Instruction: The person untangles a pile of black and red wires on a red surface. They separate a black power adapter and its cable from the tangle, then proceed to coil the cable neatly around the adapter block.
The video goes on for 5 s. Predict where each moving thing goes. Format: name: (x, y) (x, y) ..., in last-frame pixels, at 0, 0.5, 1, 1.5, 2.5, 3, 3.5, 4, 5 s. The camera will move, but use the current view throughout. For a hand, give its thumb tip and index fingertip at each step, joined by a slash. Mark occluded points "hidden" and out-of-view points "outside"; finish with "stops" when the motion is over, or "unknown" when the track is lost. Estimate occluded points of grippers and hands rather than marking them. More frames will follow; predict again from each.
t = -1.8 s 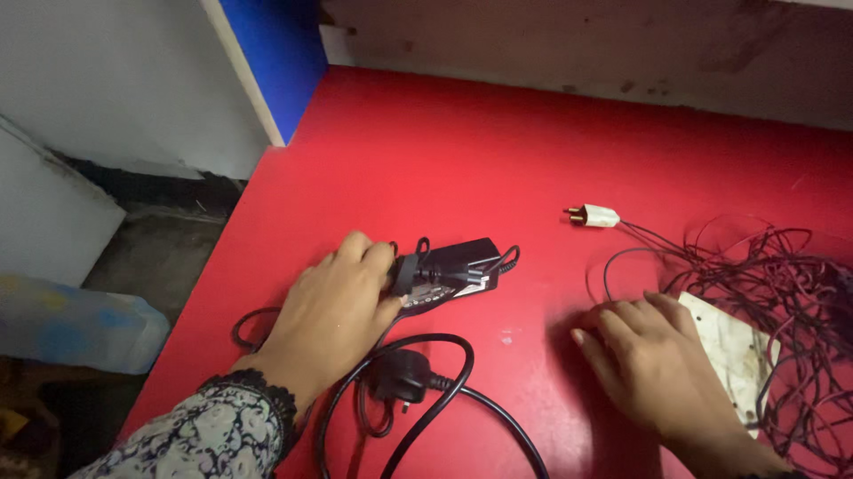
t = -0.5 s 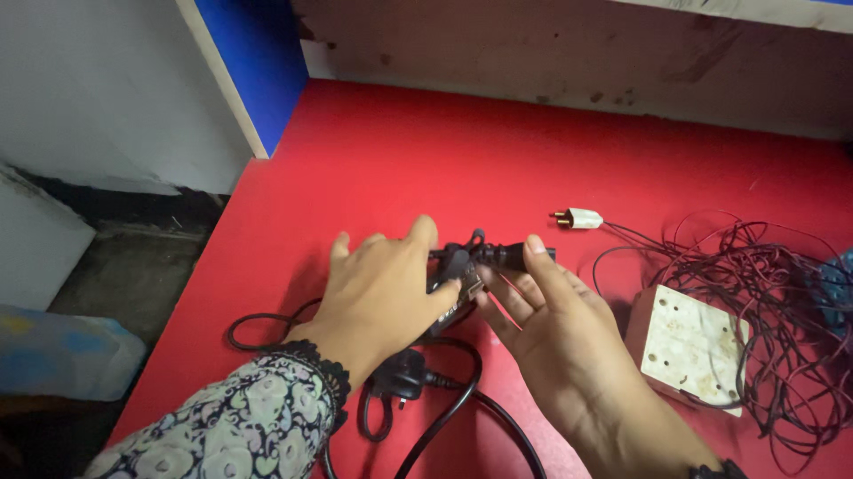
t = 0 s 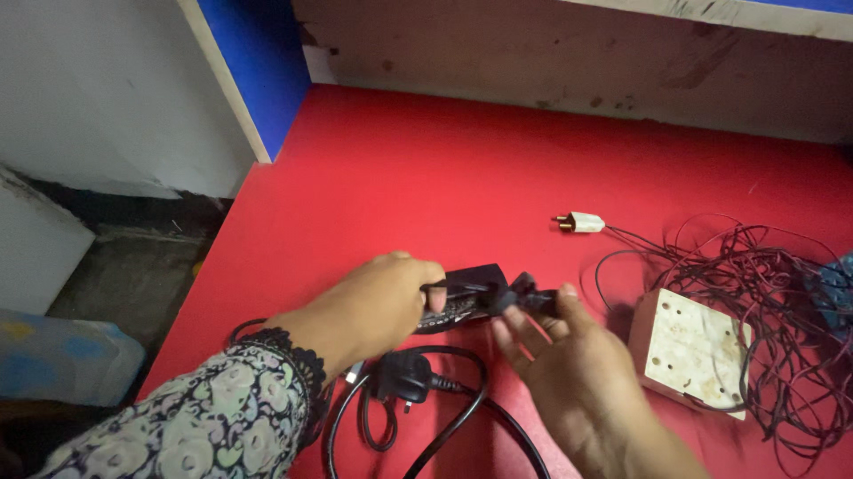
black power adapter brick: (456, 295) (460, 297) (454, 280) (439, 241) (460, 215) (452, 205) (453, 210) (458, 221) (488, 194)
thick black power cord with three-pin plug: (429, 373) (439, 370) (456, 397) (446, 400) (475, 421) (476, 428) (475, 431) (495, 441) (489, 447)
left hand: (426, 296)/(432, 308) (443, 327)/(414, 290) (452, 289)/(410, 291) (435, 217)/(454, 258) (467, 202)/(474, 240) (471, 205)/(472, 232) (478, 217)/(478, 239) (484, 240)/(478, 250) (519, 216)/(468, 199)
right hand: (572, 288)/(538, 291) (580, 282)/(551, 290) (536, 278)/(529, 278) (507, 303)/(494, 298) (520, 289)/(491, 290) (508, 283)/(476, 308) (506, 302)/(505, 309) (507, 300)/(536, 322) (509, 283)/(525, 270)

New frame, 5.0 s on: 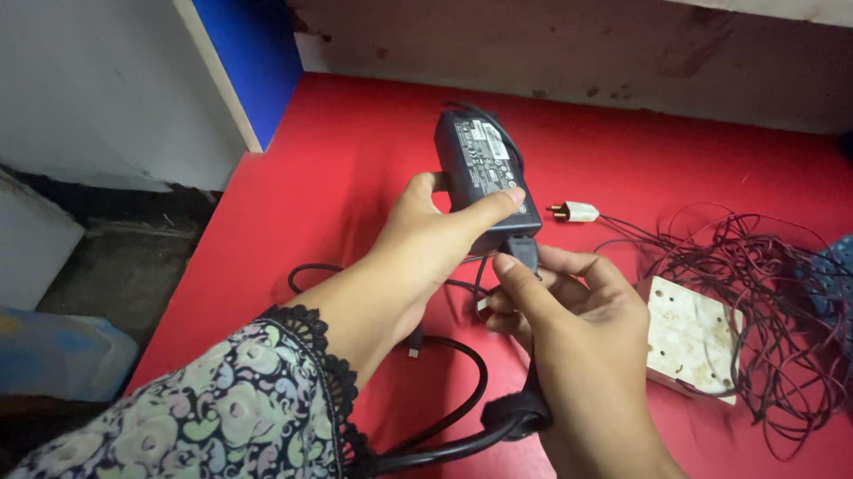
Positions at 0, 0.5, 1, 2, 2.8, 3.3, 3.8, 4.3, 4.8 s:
black power adapter brick: (485, 177) (468, 187) (471, 201) (510, 225) (509, 248) (519, 258) (527, 263) (528, 260) (555, 255)
thick black power cord with three-pin plug: (486, 419) (492, 429) (488, 417) (524, 393) (491, 361) (491, 361) (491, 361) (494, 356) (515, 341)
left hand: (516, 197)/(466, 183) (502, 176)/(495, 197) (506, 199)/(503, 226) (520, 222)/(535, 257) (427, 319)/(421, 297) (436, 345)/(431, 318) (442, 272)/(434, 266) (493, 328)/(466, 286) (493, 291)/(440, 224)
right hand: (506, 262)/(522, 251) (502, 275)/(508, 264) (502, 288)/(511, 281) (485, 293)/(531, 227) (498, 286)/(538, 263) (513, 294)/(551, 277) (517, 299)/(555, 282) (527, 331)/(557, 301) (508, 354)/(534, 316)

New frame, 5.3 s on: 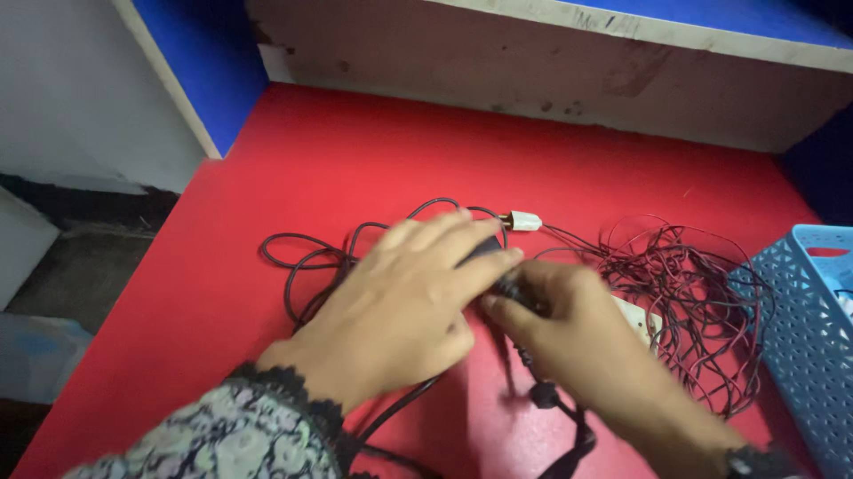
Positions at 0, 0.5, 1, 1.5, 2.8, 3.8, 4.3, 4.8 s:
thick black power cord with three-pin plug: (513, 333) (484, 294) (505, 321) (522, 312) (499, 284) (544, 290) (536, 292) (538, 264)
left hand: (460, 310)/(509, 251) (444, 231)/(426, 249) (474, 291)/(500, 301) (521, 332)/(535, 332) (522, 250)/(519, 318) (523, 290)/(514, 227) (531, 227)/(533, 239) (489, 156)/(526, 200)
right hand: (484, 301)/(481, 296) (580, 221)/(540, 235) (572, 197)/(527, 196) (580, 168)/(542, 198) (491, 320)/(498, 279) (559, 276)/(586, 233) (588, 236)/(600, 236) (566, 226)/(560, 227)

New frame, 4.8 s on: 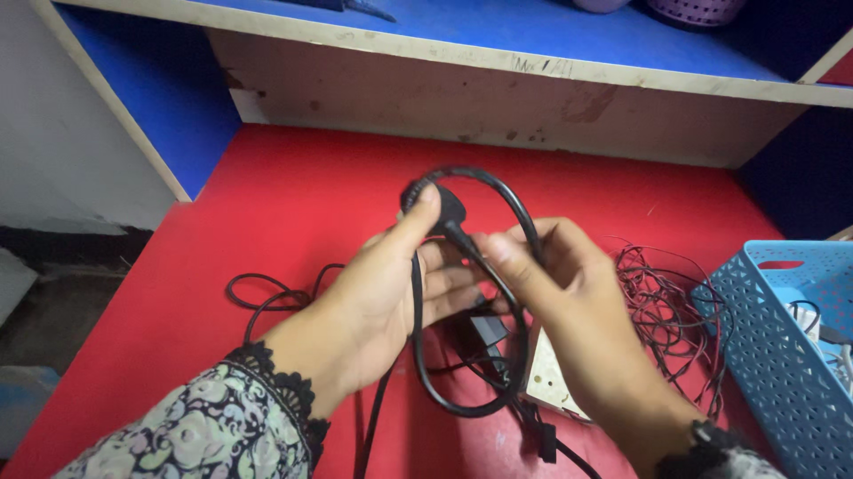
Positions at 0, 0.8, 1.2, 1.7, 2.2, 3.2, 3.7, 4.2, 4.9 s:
thick black power cord with three-pin plug: (469, 286) (436, 247) (436, 285) (453, 324) (430, 314) (434, 271) (439, 288) (436, 249) (441, 240)
left hand: (424, 189)/(466, 227) (354, 168)/(407, 197) (388, 239)/(414, 257) (425, 277)/(447, 191) (436, 242)/(414, 272) (407, 129)/(410, 197) (421, 177)/(402, 221) (432, 117)/(414, 180) (518, 75)/(481, 159)
right hand: (495, 249)/(497, 251) (487, 284)/(457, 280) (492, 265)/(468, 291) (446, 247)/(435, 272) (479, 219)/(459, 265) (516, 204)/(495, 268) (475, 235)/(467, 274) (516, 243)/(502, 258) (532, 152)/(522, 188)

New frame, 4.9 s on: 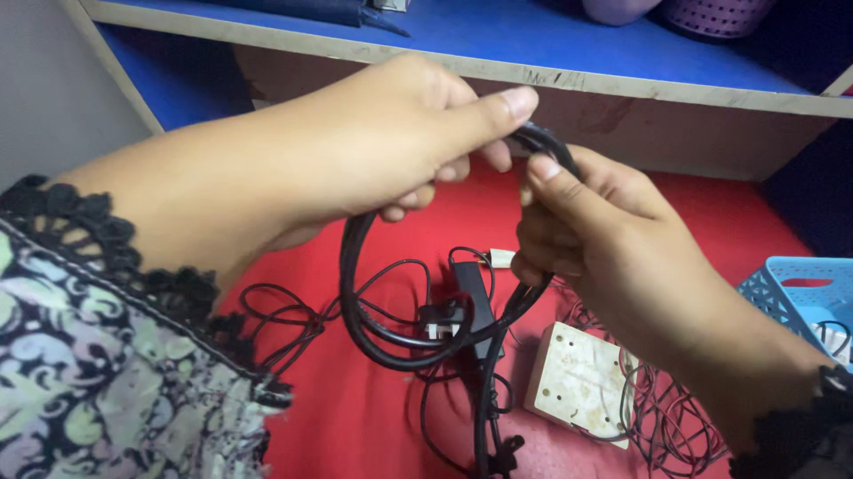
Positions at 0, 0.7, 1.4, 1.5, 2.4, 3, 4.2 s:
thick black power cord with three-pin plug: (453, 253) (470, 306) (464, 298) (459, 295) (460, 314) (482, 348) (486, 359)
left hand: (526, 95)/(492, 174) (524, 156)/(499, 225) (473, 142)/(465, 206) (445, 146)/(446, 208) (416, 194)/(433, 250) (470, 308)/(503, 217) (480, 304)/(468, 292)
right hand: (542, 168)/(533, 203) (432, 380)/(456, 377) (484, 317)/(464, 314) (511, 296)/(484, 291) (496, 265)/(494, 253) (487, 296)/(464, 279) (524, 311)/(509, 329)

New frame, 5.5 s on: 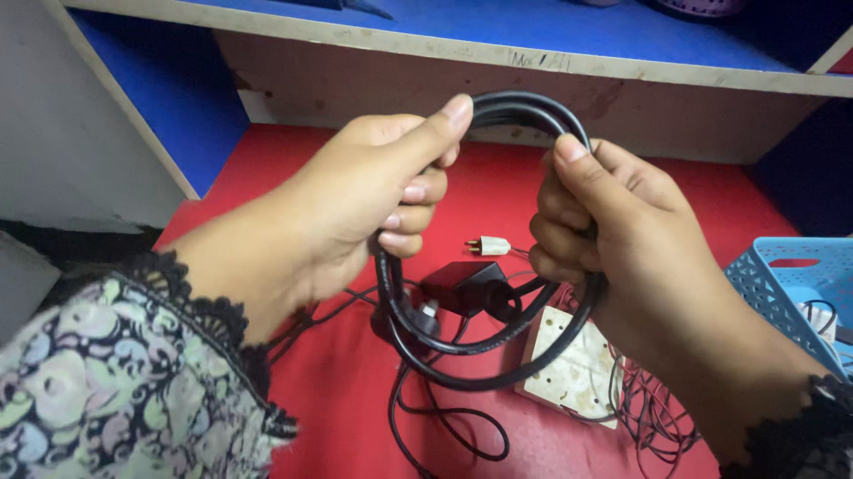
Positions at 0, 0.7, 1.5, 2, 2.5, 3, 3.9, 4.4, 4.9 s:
black power adapter brick: (464, 286) (485, 289) (461, 265) (461, 265) (461, 265) (414, 241) (387, 285) (401, 302) (421, 318)
thick black power cord with three-pin plug: (486, 246) (498, 163) (464, 252) (435, 342) (458, 311) (420, 277) (329, 272) (362, 275) (387, 273)
left hand: (465, 96)/(442, 166) outside/(410, 77) (406, 190)/(376, 116) (468, 294)/(518, 184) (450, 233)/(418, 254) (399, 213)/(384, 238) (283, 238)/(308, 242) (314, 235)/(315, 244) (330, 228)/(334, 227)
right hand: (566, 144)/(565, 187) (464, 326)/(479, 269) (490, 284)/(504, 306) (464, 292)/(469, 242) (533, 192)/(488, 229) (433, 283)/(429, 243) (400, 270)/(407, 278) (362, 320)/(383, 252) (419, 273)/(423, 257)

